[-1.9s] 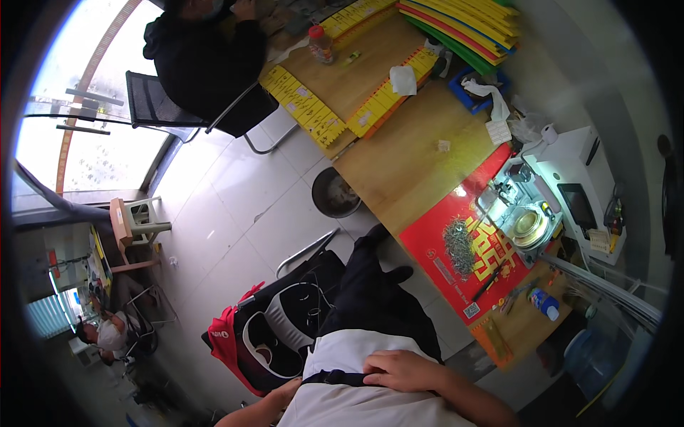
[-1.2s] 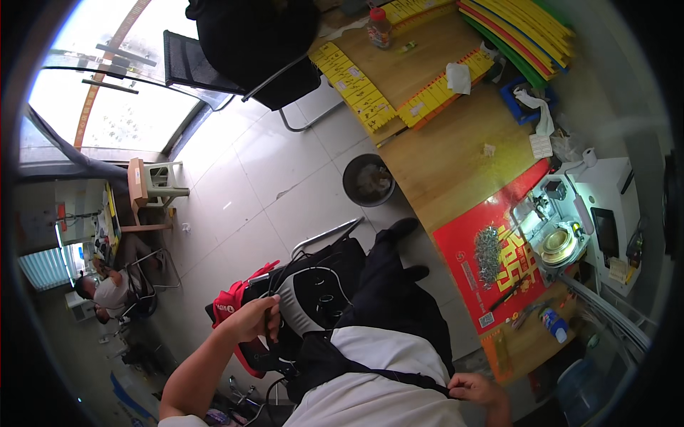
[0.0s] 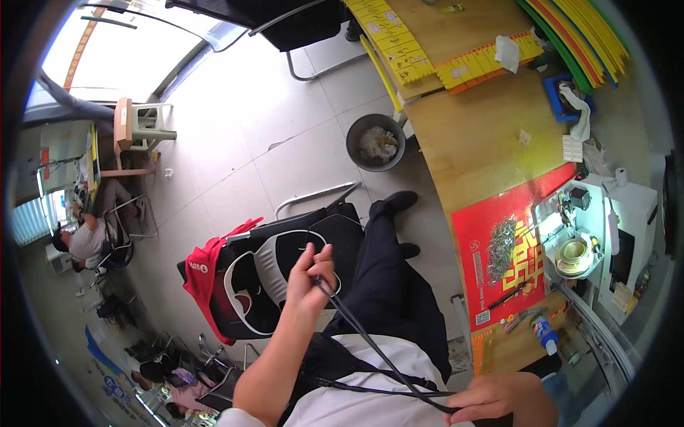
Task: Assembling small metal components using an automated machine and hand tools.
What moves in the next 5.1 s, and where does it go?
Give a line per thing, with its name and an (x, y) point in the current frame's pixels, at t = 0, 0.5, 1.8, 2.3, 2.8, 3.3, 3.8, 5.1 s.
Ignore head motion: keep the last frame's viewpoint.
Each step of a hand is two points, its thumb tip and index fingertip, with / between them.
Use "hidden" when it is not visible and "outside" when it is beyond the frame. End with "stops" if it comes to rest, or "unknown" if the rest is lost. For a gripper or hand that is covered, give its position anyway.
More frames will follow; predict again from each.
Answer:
left hand: (308, 247)/(327, 251) (266, 294)/(271, 302) (357, 218)/(344, 218) (400, 254)/(398, 233) (338, 372)/(366, 366) (318, 202)/(325, 195) (368, 208)/(372, 197) (377, 235)/(384, 225)
right hand: (458, 426)/(451, 422) (541, 423)/(523, 426) (367, 312)/(362, 316) (411, 312)/(407, 317) (415, 258)/(434, 253) (437, 317)/(428, 313) (431, 314)/(432, 318) (416, 324)/(416, 326)

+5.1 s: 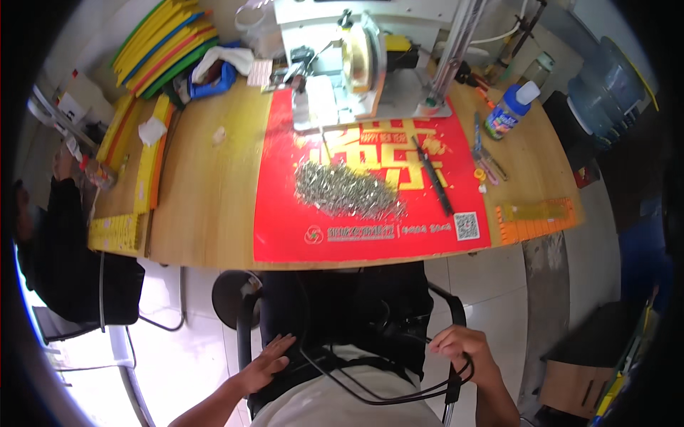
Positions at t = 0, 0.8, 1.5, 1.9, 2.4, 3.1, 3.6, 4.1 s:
black wrist camera with strap and cable: hidden hidden (394, 319) (418, 307) (412, 300) (413, 303) (404, 313) (404, 294)
left hand: (288, 360)/(291, 343) (297, 334)/(298, 309) (382, 332)/(389, 318) (400, 338)/(403, 319) (400, 337)/(400, 328) (393, 323)/(403, 320) (381, 319)/(394, 324) (351, 304)/(352, 296)
right hand: (435, 352)/(440, 352) (410, 378)/(418, 370) (397, 324)/(398, 313) (415, 325)/(416, 319) (410, 320)/(414, 316) (431, 317)/(429, 286) (428, 324)/(401, 291) (433, 273)/(427, 266)

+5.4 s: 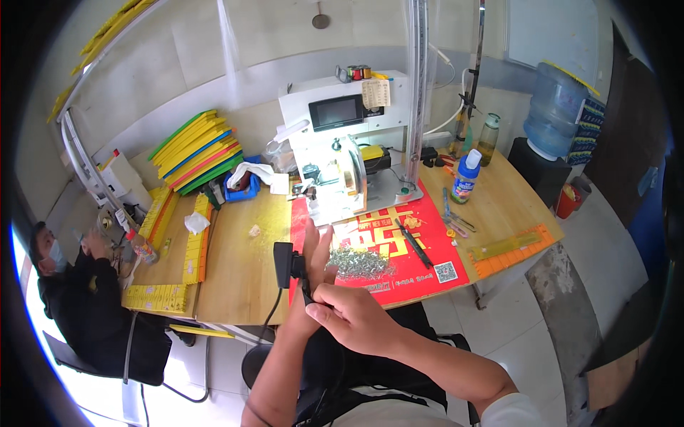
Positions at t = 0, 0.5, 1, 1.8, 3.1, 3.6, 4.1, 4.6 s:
black wrist camera with strap and cable: (286, 265) (265, 271) (261, 308) hidden hidden hidden hidden hidden
black wrist camera with strap and cable: hidden hidden hidden hidden (370, 340) (388, 341) (405, 348) (440, 337)
left hand: (332, 267)/(315, 226) (313, 228)/(283, 198) (297, 232)/(317, 229) (343, 349)/(343, 354) (374, 350)/(365, 342) (396, 367)/(395, 355) (409, 371)/(405, 364) (433, 374)/(429, 365)
right hand: (311, 306)/(325, 311) (289, 313)/(296, 321) (312, 348)/(304, 341) (388, 348)/(391, 342) (385, 355)/(379, 342) (398, 337)/(381, 335) (391, 350)/(381, 327) (441, 328)/(424, 300)

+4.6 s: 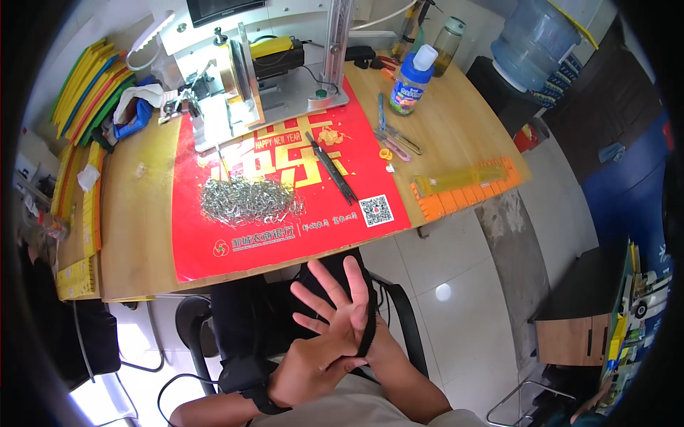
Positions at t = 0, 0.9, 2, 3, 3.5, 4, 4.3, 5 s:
yellow rubber finger cot: (386, 154) (386, 154) (386, 154) (386, 154) (319, 155) (246, 150) (241, 160) (226, 170)
black wrist camera with strap and cable: (367, 315) (374, 334) hidden hidden hidden hidden hidden hidden
left hand: (361, 361)/(354, 351) (317, 333)/(303, 300) unknown
right hand: (366, 309)/(342, 257) (260, 339)/(227, 376) (289, 266)/(290, 222) (407, 112)/(409, 96) (321, 155)/(322, 144) (251, 154)/(241, 128) (247, 167)/(235, 145) (233, 176)/(229, 151)

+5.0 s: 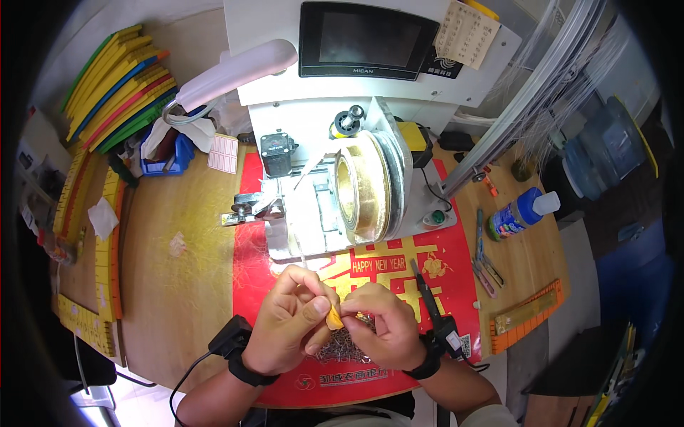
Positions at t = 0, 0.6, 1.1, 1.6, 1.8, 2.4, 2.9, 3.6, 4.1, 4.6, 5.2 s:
yellow rubber finger cot: (333, 318) (341, 321) (336, 326) (364, 285) (366, 281) (345, 300) (348, 332) (354, 316) (379, 314) (407, 354) (423, 375)
left hand: (323, 299)/(319, 291) (337, 309)/(319, 301) (325, 302)/(319, 295) (301, 292)/(329, 263) (298, 294)/(326, 259) (335, 314)/(316, 259) (334, 319)/(338, 278) (329, 327)/(331, 264) (323, 351)/(344, 273) (263, 417)/(341, 369) outside/(376, 385)
right hand: (342, 325)/(346, 305) (352, 312)/(357, 303) (348, 326)/(343, 303) (355, 305)/(365, 285) (355, 299)/(366, 292) (354, 314)/(363, 293) (359, 323)/(349, 313) (350, 329)/(346, 305) (402, 311)/(374, 290) (444, 363)/(396, 354) (449, 391)/(405, 381)

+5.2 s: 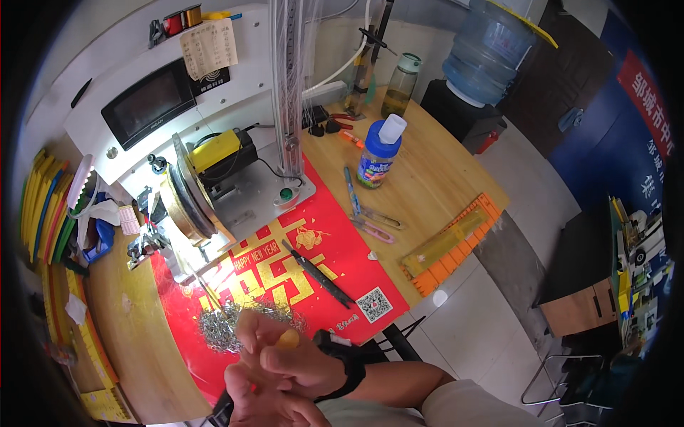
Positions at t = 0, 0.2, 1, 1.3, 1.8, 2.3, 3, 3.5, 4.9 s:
yellow rubber finger cot: (287, 341) (268, 357) (210, 305) (224, 309) (228, 301) (211, 310) (202, 313) (229, 324) (208, 355)
white rubber finger cot: (372, 256) (372, 256) (308, 298) (252, 327) (251, 338) (250, 345) (231, 345) (255, 368) (183, 344)
left hand: outside/(235, 353) (215, 412)/(221, 402) (226, 322)/(234, 316) (243, 333)/(250, 323) (237, 334)/(252, 337) (225, 350)/(249, 344) (201, 349)/(236, 340) (228, 365)/(245, 375) (241, 376)/(226, 358)
right hand: (272, 349)/(253, 346) (259, 378)/(237, 366) (316, 297)/(312, 288) (255, 331)/(243, 317) (254, 339)/(242, 331) (246, 351)/(235, 327) (242, 372)/(230, 365) (256, 359)/(252, 349) (177, 293)/(173, 276)

